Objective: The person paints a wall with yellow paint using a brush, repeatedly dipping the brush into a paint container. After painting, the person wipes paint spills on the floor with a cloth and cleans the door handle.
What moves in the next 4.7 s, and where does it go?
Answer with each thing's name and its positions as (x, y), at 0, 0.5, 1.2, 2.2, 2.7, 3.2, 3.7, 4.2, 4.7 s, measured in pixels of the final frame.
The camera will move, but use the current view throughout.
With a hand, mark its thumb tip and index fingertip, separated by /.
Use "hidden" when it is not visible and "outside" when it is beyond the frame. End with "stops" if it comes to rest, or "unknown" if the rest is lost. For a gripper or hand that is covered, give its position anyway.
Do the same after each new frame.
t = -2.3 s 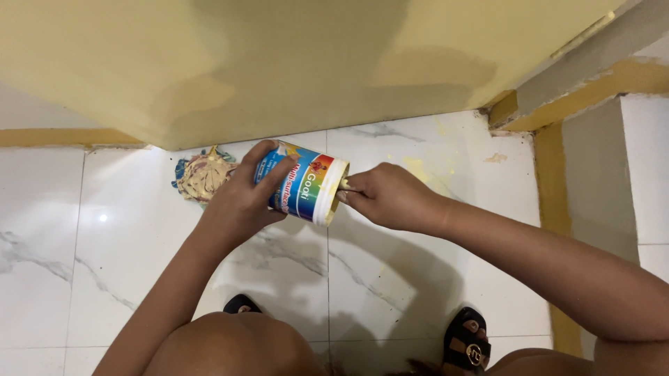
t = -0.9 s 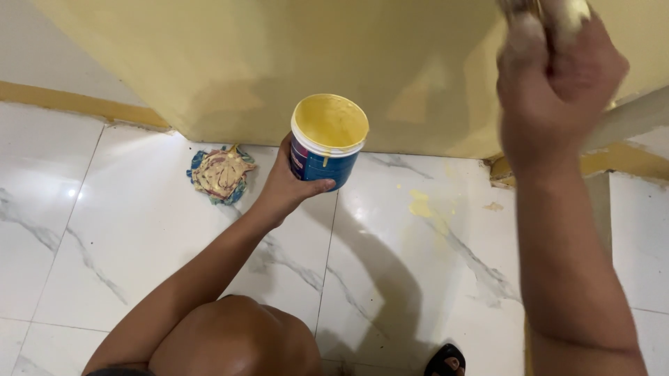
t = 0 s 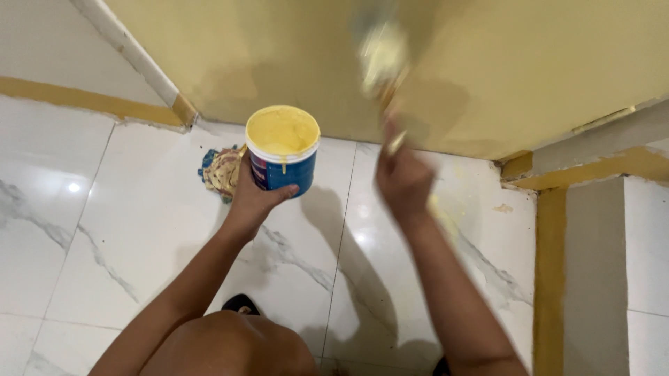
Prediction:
blue tub of yellow paint: (282, 149) (283, 154) (276, 153) (224, 163) (187, 177) (192, 177) (186, 181) (204, 177) (221, 174)
paintbrush with red-tipped handle: (387, 84) (401, 43) (390, 8) (280, 108) (257, 129) (287, 45) (264, 133) (410, 169) (338, 153)
left hand: (297, 189)/(263, 143) (296, 194)/(263, 146) (294, 190)/(254, 150) (250, 192)/(204, 164) (217, 205)/(167, 183) (221, 207)/(169, 185) (216, 209)/(165, 187) (230, 209)/(182, 181) (245, 206)/(202, 174)
right hand: (392, 141)/(397, 114) (389, 103)/(404, 68) (376, 85)/(391, 34) (283, 2)/outside (266, 154)/(261, 130) (298, 95)/(297, 58) (270, 153)/(269, 137) (411, 187)/(411, 178) (332, 165)/(332, 165)

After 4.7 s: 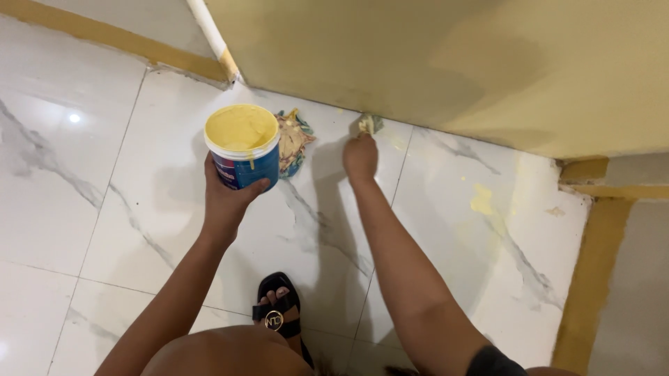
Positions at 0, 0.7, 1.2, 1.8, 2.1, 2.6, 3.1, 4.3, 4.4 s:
blue tub of yellow paint: (243, 146) (241, 138) (282, 139) (314, 136) (312, 137) (323, 144) (357, 167) (458, 143) (457, 148)
paintbrush with red-tipped handle: (366, 128) (471, 177) (368, 137) (469, 141) (513, 126) (548, 133) (558, 144) (566, 161) (540, 159)
left hand: (266, 183)/(223, 145) (267, 175)/(226, 134) (301, 183)/(261, 132) (329, 181)/(298, 129) (329, 184)/(298, 129) (334, 191)/(305, 131) (351, 211)/(336, 138) (414, 193)/(453, 91) (416, 196)/(456, 96)
right hand: (359, 142)/(358, 142) (467, 192)/(468, 179) (375, 154)/(378, 152) (472, 149)/(474, 155) (515, 154)/(510, 165) (555, 149)/(555, 153) (555, 163)/(562, 176) (629, 202)/(615, 171) (602, 196)/(578, 167)

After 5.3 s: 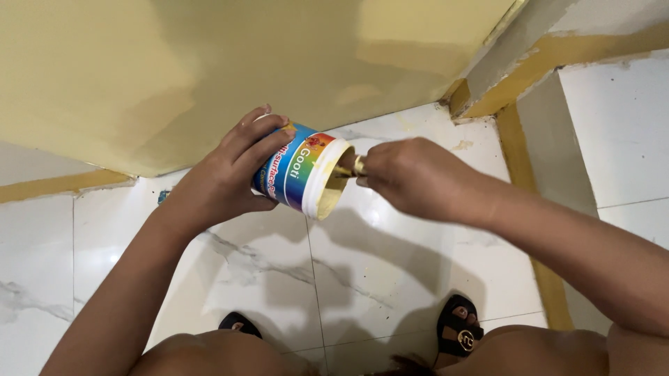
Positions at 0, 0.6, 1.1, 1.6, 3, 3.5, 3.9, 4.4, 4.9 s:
blue tub of yellow paint: (303, 169) (293, 134) (271, 84) (300, 91) (285, 131) (280, 127) (288, 131) (276, 136) (286, 151)
paintbrush with red-tipped handle: (348, 169) (340, 141) outside outside hidden (402, 81) (435, 55) (477, 20) (477, 64)
left hand: (277, 200)/(291, 136) (286, 173)/(259, 95) (289, 142)/(228, 67) (313, 149)/(261, 72) (294, 170)/(258, 120) (287, 168)/(250, 114) (293, 172)/(258, 115) (281, 177)/(249, 121) (286, 191)/(258, 131)
right hand: (366, 183)/(368, 177) (378, 146)/(359, 142) (478, 24)/(448, 13) outside outside (426, 121)/(405, 84) unknown

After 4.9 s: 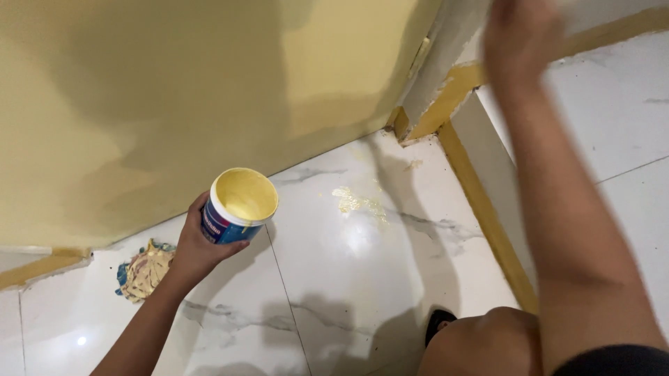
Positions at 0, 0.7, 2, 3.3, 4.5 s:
blue tub of yellow paint: (239, 206) (233, 212) (218, 219) (86, 288) (105, 291)
paintbrush with red-tipped handle: (390, 98) (402, 127) (373, 157) (181, 214) (240, 204)
left hand: (246, 244)/(208, 193) (241, 252)/(203, 199) (228, 259)/(188, 214) (134, 300)/(50, 304) (143, 307)/(72, 299)

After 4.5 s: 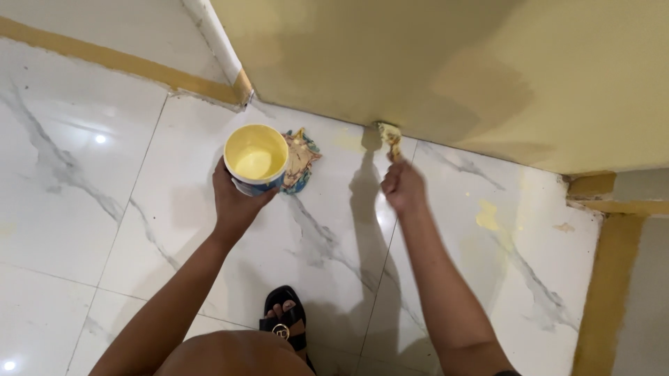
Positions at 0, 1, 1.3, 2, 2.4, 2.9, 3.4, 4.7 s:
blue tub of yellow paint: (256, 160) (252, 167) (208, 159) (209, 167) (244, 191) stops
paintbrush with red-tipped handle: (394, 146) (263, 168) (216, 134) (215, 147) (248, 170) stops
paint-stained blue cloth: (300, 161) (300, 161) (300, 161) (327, 156) (386, 161) (536, 191) (558, 222) (583, 184)
left hand: (275, 189)/(232, 152) (272, 196)/(235, 164) (238, 183)/(192, 167) (237, 198)/(193, 183) (294, 215)/(254, 199) (361, 179)/(328, 143) (382, 159)/(334, 123) (364, 163)/(329, 125)
right hand: (397, 162)/(393, 162) (358, 170)/(351, 161) (316, 191)/(313, 175) (328, 187)/(323, 168) (377, 179)/(373, 164) (500, 204)/(505, 194) (484, 214)/(513, 201) (527, 171)/(550, 164)

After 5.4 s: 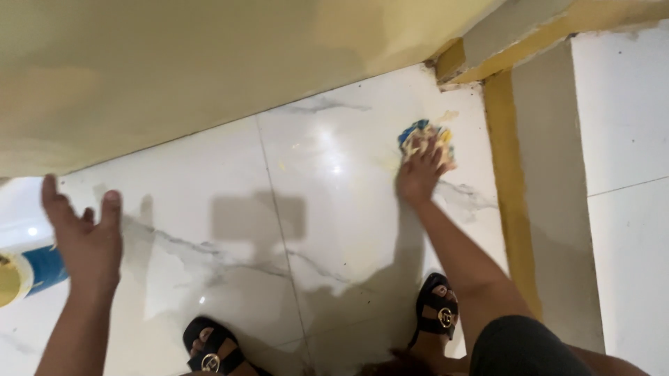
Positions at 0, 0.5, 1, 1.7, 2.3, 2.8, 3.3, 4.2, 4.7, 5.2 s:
blue tub of yellow paint: (27, 275) (27, 275) (27, 275) (27, 275) (27, 275) (27, 275) (27, 275) outside hidden hidden
paint-stained blue cloth: (426, 146) (271, 159) (250, 140) (291, 150) (299, 236) (431, 131) (255, 172) (248, 248) (205, 142) hidden
left hand: (114, 197)/(48, 179) (54, 210)/outside outside (7, 212)/outside (88, 208)/(2, 178) (14, 276)/outside (21, 259)/outside (58, 248)/outside outside unknown
right hand: (406, 162)/(417, 140) (259, 182)/(262, 157) (238, 163)/(235, 143) (292, 174)/(286, 164) (314, 251)/(294, 241) (407, 135)/(419, 119) (268, 186)/(260, 174) (270, 258)/(249, 249) (206, 117)/(195, 74) unknown

